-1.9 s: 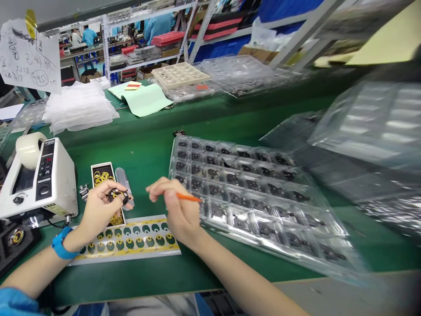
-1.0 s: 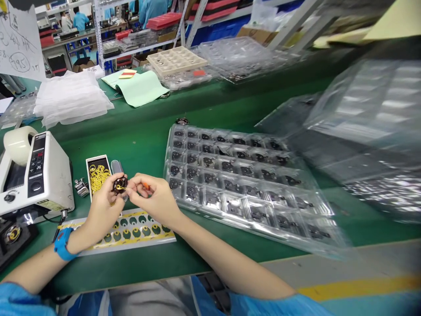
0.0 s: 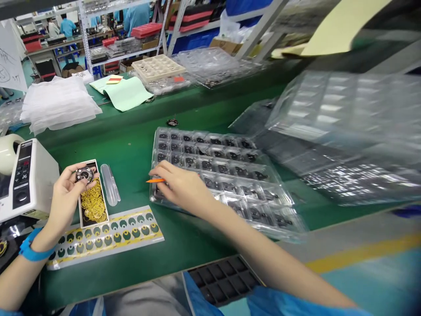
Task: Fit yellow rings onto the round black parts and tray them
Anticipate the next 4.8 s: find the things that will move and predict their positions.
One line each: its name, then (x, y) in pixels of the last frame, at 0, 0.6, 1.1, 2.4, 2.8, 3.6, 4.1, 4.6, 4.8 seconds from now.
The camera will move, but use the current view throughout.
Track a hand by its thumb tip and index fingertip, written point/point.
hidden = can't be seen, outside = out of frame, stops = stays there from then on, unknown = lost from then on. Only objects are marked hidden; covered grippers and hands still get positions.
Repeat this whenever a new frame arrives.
orange plastic stick: (157, 181) (178, 183) (108, 154) (99, 175) (100, 166) (112, 174) (115, 180) stops
round black part: (84, 176) (96, 185) (84, 173) (84, 177) (86, 178) (85, 181) (87, 185) stops
small black cover with grey tab: hidden (159, 175) (88, 172) hidden hidden hidden hidden hidden hidden
left hand: (89, 176)/(86, 167) (98, 190)/(100, 175) (88, 179)/(86, 161) (88, 176)/(86, 168) (88, 177)/(87, 171) (90, 178)/(90, 171) (90, 181)/(86, 175) (91, 184)/(89, 178) (90, 185)/(89, 178)
right hand: (155, 181)/(147, 182) (168, 184)/(165, 193) (84, 169)/(97, 173) (91, 173)/(94, 181) (90, 173)/(96, 178) (92, 171)/(86, 176) (92, 176)/(88, 183) (94, 186)/(89, 188) (93, 185)/(92, 186)

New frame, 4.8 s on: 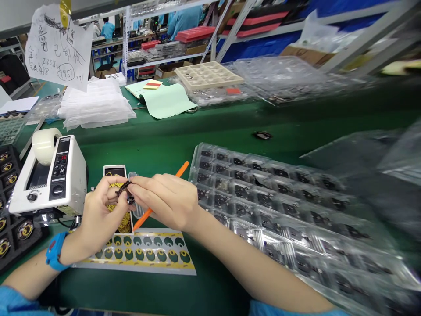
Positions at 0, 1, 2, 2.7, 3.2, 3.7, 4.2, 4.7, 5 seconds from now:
orange plastic stick: (161, 196) (154, 197) (150, 188) (154, 195) (175, 172) (170, 175) (166, 180) stops
round black part: (126, 192) (122, 193) (119, 184) (130, 186) (140, 164) (136, 170) (133, 192) stops
left hand: (128, 192)/(128, 184) (131, 192)/(127, 190) (128, 186)/(124, 186) (122, 191)/(133, 183) (50, 226)/(63, 229) (52, 223)/(49, 235) (125, 200)/(117, 218) (128, 192)/(123, 208) (126, 191)/(119, 206)
right hand: (136, 194)/(130, 194) (133, 190)/(137, 200) (129, 186)/(141, 199) (129, 184)/(140, 195) (146, 167)/(152, 178) (147, 174)/(147, 183) (146, 190)/(144, 196) (148, 189)/(151, 200) (146, 187)/(150, 198)

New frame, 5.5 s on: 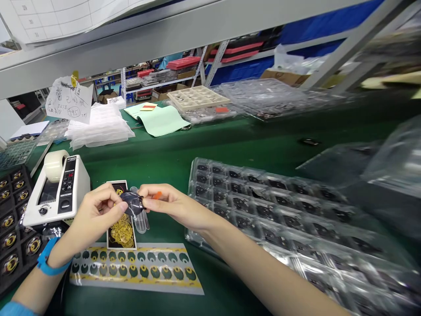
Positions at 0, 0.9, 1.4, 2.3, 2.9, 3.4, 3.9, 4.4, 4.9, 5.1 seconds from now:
orange plastic stick: (157, 196) (154, 197) (157, 198) hidden hidden hidden (173, 183) (165, 199) (176, 193) (166, 197)
round black part: (132, 203) (129, 201) (132, 205) hidden hidden (170, 164) stops
round black part: hidden hidden hidden outside outside (65, 209) (122, 174) (119, 174) (126, 178) (127, 180)
yellow ring: hidden hidden hidden hidden hidden (68, 203) (121, 174) (118, 175) (125, 180) (126, 181)
left hand: (126, 202)/(120, 216) (124, 199)/(118, 210) (131, 207)/(144, 203) outside outside (66, 205)/(61, 195) (122, 172)/(122, 160) (118, 175)/(117, 162) (127, 181)/(123, 165) (128, 182)/(125, 167)

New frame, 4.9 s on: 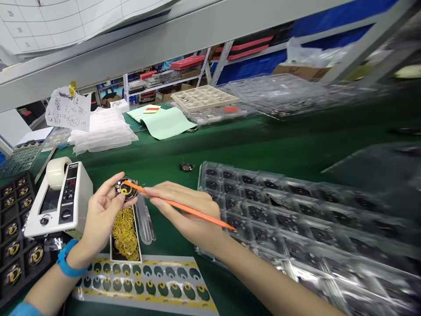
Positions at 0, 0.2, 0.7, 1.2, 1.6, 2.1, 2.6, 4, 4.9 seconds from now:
orange plastic stick: (180, 206) (170, 211) (196, 192) (164, 193) (150, 202) (166, 191) (136, 200) (172, 174) (164, 189)
round black part: (127, 189) (129, 190) (127, 194) (128, 198) (136, 199) (131, 192) (109, 181) (132, 194) (137, 199)
yellow ring: (126, 190) (128, 191) (127, 194) (131, 197) (134, 200) (137, 200) (124, 200) hidden hidden
left hand: (128, 191)/(124, 174) (129, 192)/(127, 175) (136, 194)/(132, 183) (137, 197)/(135, 191) (140, 207)/(140, 189) (134, 198)/(132, 182) (116, 185)/(110, 172) (135, 199)/(136, 182) (141, 207)/(143, 186)
right hand: (154, 197)/(141, 196) (149, 200)/(134, 198) (165, 183)/(151, 188) (151, 189)/(151, 204) (148, 197)/(141, 200) (144, 200)/(149, 205) (141, 210)/(137, 210) (144, 190)/(152, 196) (144, 194)/(146, 203)

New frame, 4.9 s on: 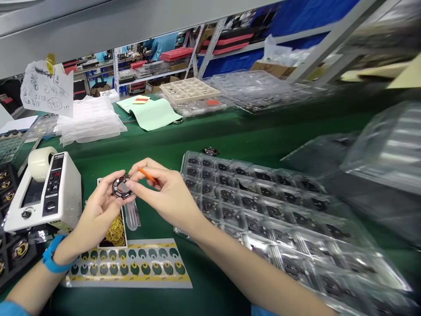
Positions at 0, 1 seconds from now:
orange plastic stick: (148, 176) (132, 190)
left hand: (126, 195)/(128, 174) (122, 190)/(123, 181)

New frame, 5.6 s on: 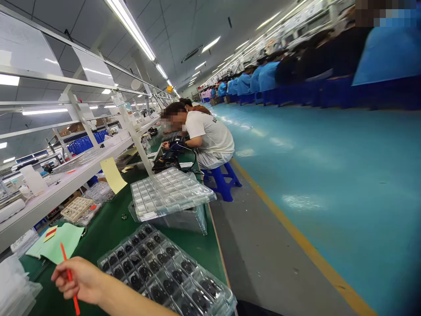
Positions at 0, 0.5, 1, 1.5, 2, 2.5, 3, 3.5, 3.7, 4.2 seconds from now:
orange plastic stick: (70, 278) (90, 246) (117, 222) outside outside outside outside outside outside outside
right hand: (56, 275)/(54, 283) (81, 229)/(77, 233) (111, 204)/(110, 219) outside outside outside outside outside outside outside

